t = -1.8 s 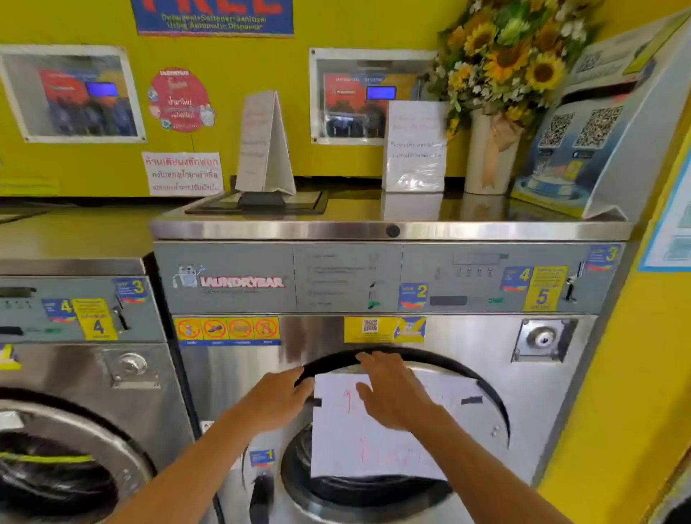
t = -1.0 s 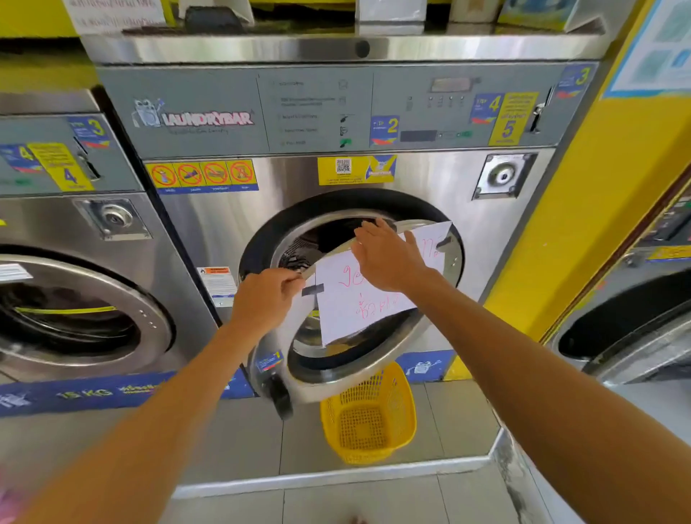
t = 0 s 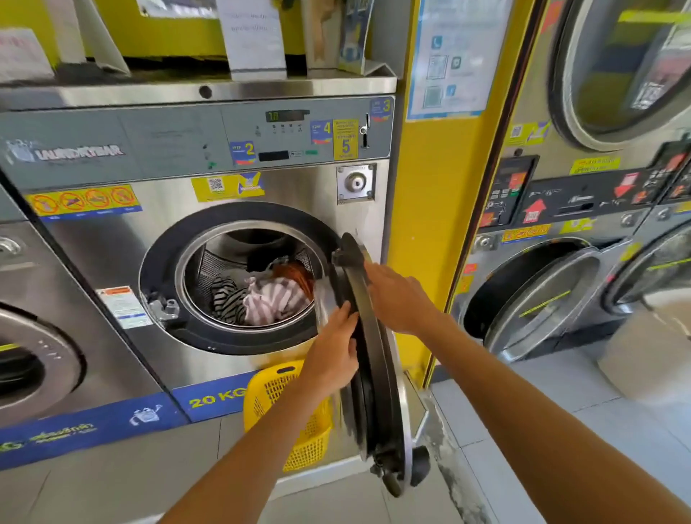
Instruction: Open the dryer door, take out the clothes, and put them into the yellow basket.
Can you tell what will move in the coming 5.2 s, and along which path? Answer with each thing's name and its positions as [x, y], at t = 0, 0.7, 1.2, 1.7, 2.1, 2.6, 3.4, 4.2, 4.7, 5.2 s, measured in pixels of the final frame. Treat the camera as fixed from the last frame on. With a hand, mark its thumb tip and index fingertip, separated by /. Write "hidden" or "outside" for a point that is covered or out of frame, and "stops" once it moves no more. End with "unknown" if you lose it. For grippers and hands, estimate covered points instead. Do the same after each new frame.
round steel machine door with paper sign: [373, 367] [386, 355] [390, 356] [426, 330] stops
pink and white striped towel: [272, 299] [272, 299] [272, 299] [272, 299] [272, 299] [267, 302] [253, 332] [261, 363] stops
orange garment: [295, 276] [295, 276] [295, 276] [295, 276] [295, 276] [295, 276] [295, 276] [295, 276] [288, 294] [244, 327]
left hand: [353, 338]/[359, 307] [386, 339]/[399, 301] [329, 313]/[334, 285] [228, 312]/[239, 298] [223, 313]/[232, 304] [249, 327]/[254, 320] [254, 348]/[256, 348] [255, 339]/[259, 332] [249, 316]/[255, 310] [241, 320]/[234, 317]
right hand: [371, 292]/[367, 268] [418, 283]/[403, 254] [384, 264]/[373, 236] [272, 296]/[267, 293] [259, 305]/[260, 295] [263, 319]/[272, 307] [258, 351]/[256, 337] [268, 279]/[270, 268] [286, 300]/[295, 289] [246, 338]/[245, 339]

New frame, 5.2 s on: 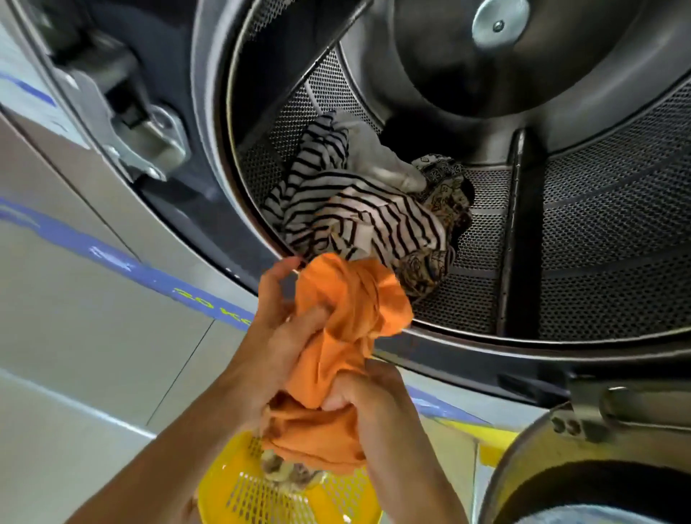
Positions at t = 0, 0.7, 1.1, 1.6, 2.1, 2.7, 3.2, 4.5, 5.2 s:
orange garment: [335, 357] [286, 412] [286, 412] [286, 412] [286, 412] [286, 412] [286, 412] [286, 412] hidden
black and white striped shirt: [351, 200] [340, 193] [338, 193] [324, 251] [310, 387] [290, 421] [284, 418] [284, 418] hidden
beige and black patterned garment: [443, 211] [443, 211] [443, 211] [443, 211] [443, 211] [443, 211] [413, 207] [408, 322] outside
red garment: [371, 281] [371, 281] [371, 281] [371, 281] [371, 281] [371, 281] [371, 281] [338, 249] [343, 268]
left hand: [336, 308]/[321, 265] [326, 347]/[337, 304] [323, 279]/[331, 248] [327, 230]/[323, 237] [293, 473]/[332, 382] [299, 403]/[305, 370] [335, 303]/[345, 278] [341, 309]/[358, 256] [300, 431]/[307, 428]
right hand: [323, 416]/[315, 415] [386, 225]/[405, 199] [358, 262]/[371, 233] [325, 305]/[312, 272] [305, 309]/[341, 270] [373, 332]/[357, 320] [394, 280]/[394, 263] [428, 336]/[420, 351] [305, 503]/[302, 474]

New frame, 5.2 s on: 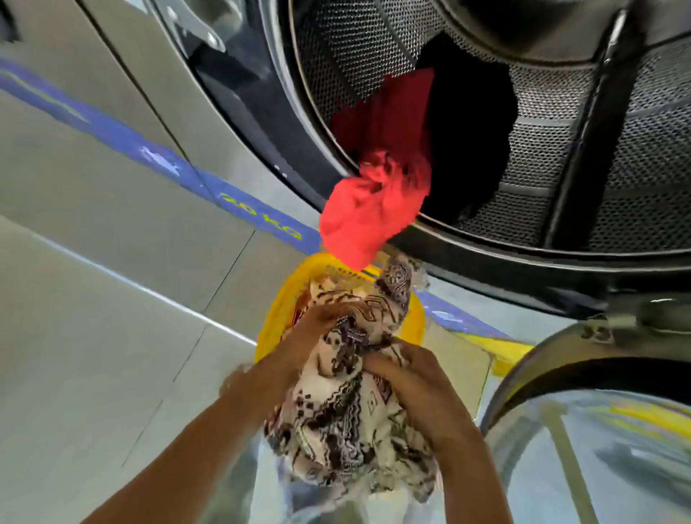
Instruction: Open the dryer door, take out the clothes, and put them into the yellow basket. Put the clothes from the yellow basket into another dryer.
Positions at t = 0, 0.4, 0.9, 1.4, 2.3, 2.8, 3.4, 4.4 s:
yellow plastic laundry basket: [337, 330] [337, 330] [338, 338] [309, 443] outside outside outside [519, 504]
beige and black patterned garment: [351, 394] [488, 457] stops
left hand: [344, 319]/[349, 318] [288, 311]/[302, 281] [272, 335]/[268, 278] [221, 492]/[238, 350] outside outside outside outside
right hand: [355, 365]/[351, 345] [383, 336]/[394, 325] [400, 379]/[420, 336] outside/[442, 462] outside outside outside [613, 512]/[590, 477]

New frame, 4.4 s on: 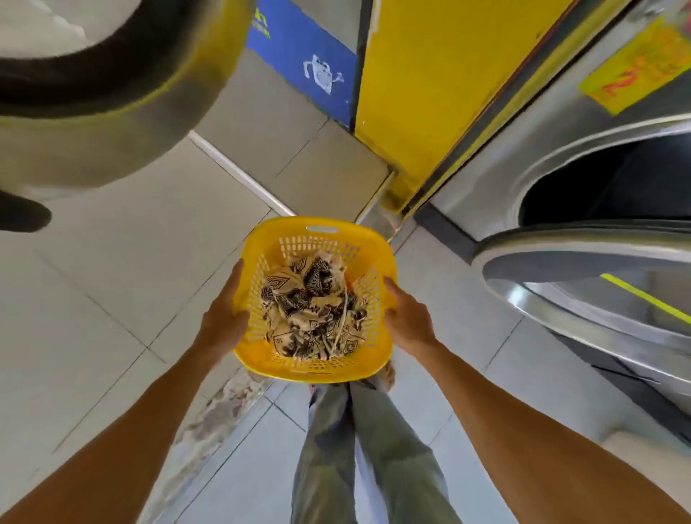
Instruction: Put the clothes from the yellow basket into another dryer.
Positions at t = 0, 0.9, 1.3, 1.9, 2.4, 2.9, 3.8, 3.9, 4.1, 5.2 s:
yellow plastic laundry basket: [314, 300] [319, 275] [315, 271] stops
round glass dryer door with yellow stripe: [605, 292] [605, 292] [605, 292] [682, 350] [659, 429] [654, 492] [663, 515] [667, 518] outside outside
left hand: [241, 315]/[240, 259] [280, 264]/[278, 232] [494, 246]/[514, 206] [584, 382]/[582, 344] outside outside outside outside outside [300, 287]/[305, 261]
right hand: [393, 310]/[386, 272] [398, 279]/[393, 252] [608, 239]/[645, 192] [680, 400]/[659, 387] outside outside outside outside outside [344, 286]/[339, 254]

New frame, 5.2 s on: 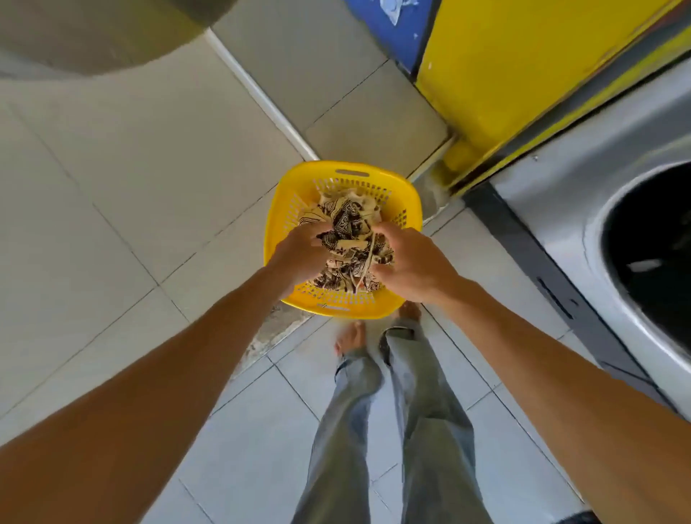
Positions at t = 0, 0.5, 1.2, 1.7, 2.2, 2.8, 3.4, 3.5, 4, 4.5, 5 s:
black and white striped shirt: hidden [356, 218] [356, 218] [356, 218] [356, 218] [356, 218] [342, 244] [343, 242] [344, 237] [530, 257] outside
beige and black patterned garment: [348, 243] [336, 239] [341, 245] [515, 277] outside [683, 207] stops
left hand: [319, 254]/[332, 225] [322, 246]/[311, 239] [322, 220]/[332, 218] [575, 266]/[565, 252] outside [454, 227]/[465, 207] [317, 259]/[318, 244] [319, 262]/[320, 246] [336, 215]/[342, 219] [602, 244]/[587, 233] outside
right hand: [372, 264]/[374, 224] [354, 242]/[349, 228] [366, 204]/[389, 178] [584, 254]/[588, 225] outside [515, 243]/[499, 235] [332, 261]/[338, 217] [344, 249]/[341, 214] [341, 251]/[348, 226] [581, 289]/[617, 237] outside

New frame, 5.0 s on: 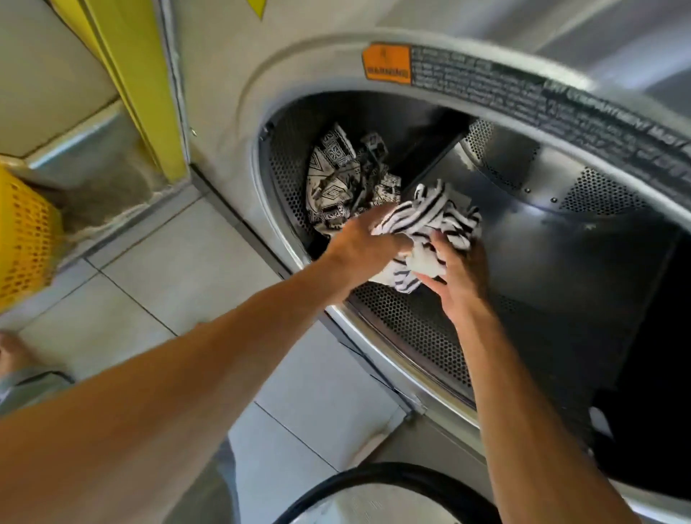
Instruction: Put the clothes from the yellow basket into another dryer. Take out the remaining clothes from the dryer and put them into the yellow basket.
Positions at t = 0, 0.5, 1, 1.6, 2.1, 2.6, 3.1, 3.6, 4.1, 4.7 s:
yellow plastic laundry basket: [24, 238] [24, 238] [24, 238] [24, 238] [24, 238] [24, 238] [24, 238] [24, 238] outside outside
orange garment: outside outside outside outside outside [335, 281] [371, 227] [357, 236] stops
black and white striped shirt: [423, 236] [361, 288] stops
left hand: [417, 243]/[397, 199] [15, 274]/[42, 245] outside outside outside [337, 248]/[341, 242] [262, 243]/[280, 199] outside outside outside
right hand: [428, 234]/[458, 229] [92, 262]/[70, 249] outside outside outside [337, 288]/[366, 261] [399, 235]/[401, 218] [16, 275]/[6, 247] outside outside

